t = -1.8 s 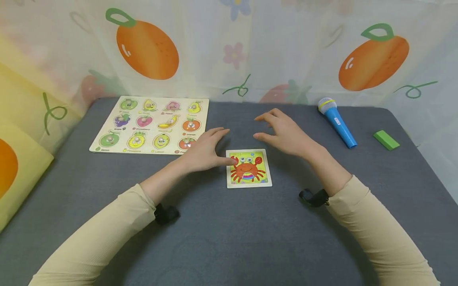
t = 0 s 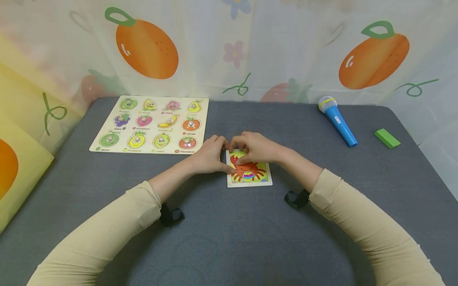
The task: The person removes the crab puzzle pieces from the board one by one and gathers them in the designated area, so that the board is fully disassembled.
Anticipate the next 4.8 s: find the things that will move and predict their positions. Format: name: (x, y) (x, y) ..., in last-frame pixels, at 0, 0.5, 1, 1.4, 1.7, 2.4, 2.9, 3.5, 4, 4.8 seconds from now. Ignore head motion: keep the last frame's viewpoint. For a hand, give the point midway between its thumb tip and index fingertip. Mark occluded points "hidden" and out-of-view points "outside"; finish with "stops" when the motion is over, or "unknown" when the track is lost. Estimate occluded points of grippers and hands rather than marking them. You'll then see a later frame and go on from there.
jigsaw piece with red crab claw: (235, 157) (235, 158) (235, 158) (235, 158) (235, 158) (235, 158) (235, 157) (236, 155) (241, 150) (292, 142)
right hand: (229, 158) (229, 159) (228, 159) (228, 159) (228, 159) (229, 158) (229, 157) (231, 151) (238, 144) (288, 137)

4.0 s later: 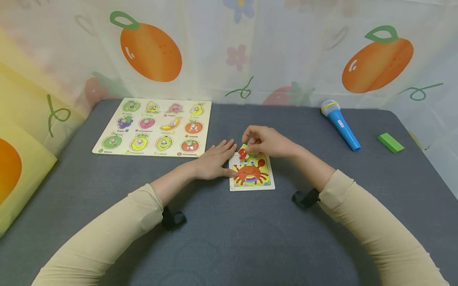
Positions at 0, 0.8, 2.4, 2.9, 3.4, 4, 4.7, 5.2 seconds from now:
jigsaw piece with red crab claw: (243, 153) (295, 146) (317, 159) stops
right hand: (240, 147) (291, 140) (311, 154) (311, 155) (310, 153) (299, 148) (270, 154) (251, 155)

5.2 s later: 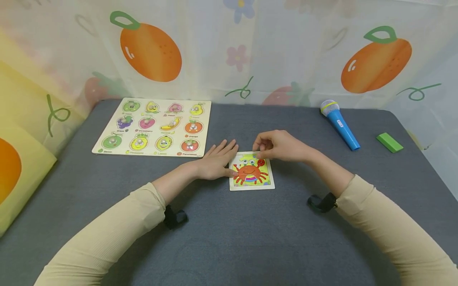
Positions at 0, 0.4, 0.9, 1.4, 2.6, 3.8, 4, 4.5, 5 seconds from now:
right hand: (251, 155) (244, 159) (240, 161) (239, 161) (239, 162) (240, 159) (241, 155) stops

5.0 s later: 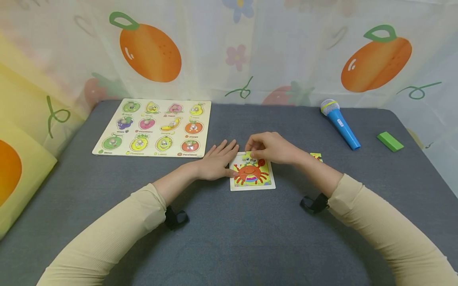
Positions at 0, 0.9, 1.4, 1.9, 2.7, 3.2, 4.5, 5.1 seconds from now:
yellow-green jigsaw piece with crab eyes: (250, 158) (283, 150) (307, 150) (328, 151) (332, 157) stops
right hand: (244, 154) (277, 147) (302, 146) (321, 149) (325, 154) (326, 154) (317, 150) (292, 153)

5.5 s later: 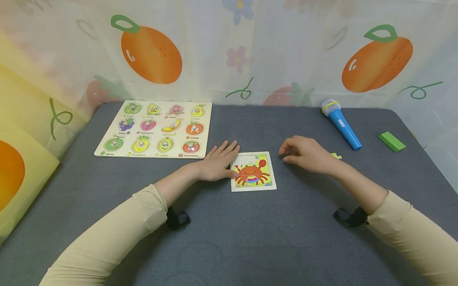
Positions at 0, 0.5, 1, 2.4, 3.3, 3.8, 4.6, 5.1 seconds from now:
jigsaw piece with red crab claw: (263, 161) (263, 161) (261, 160) (263, 161) (262, 159) (264, 156) (288, 147) (311, 143)
right hand: (278, 157) (263, 158) (253, 161) (255, 164) (254, 158) (258, 152) (284, 144) (305, 141)

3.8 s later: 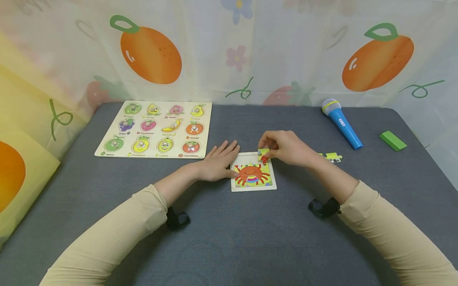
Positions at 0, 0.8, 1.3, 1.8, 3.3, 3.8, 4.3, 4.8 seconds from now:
jigsaw piece with red crab claw: (264, 156) (288, 147) (311, 143) (335, 144) (351, 157) stops
right hand: (258, 152) (284, 144) (305, 140) (329, 141) (349, 156) (348, 156) (349, 157) (338, 165)

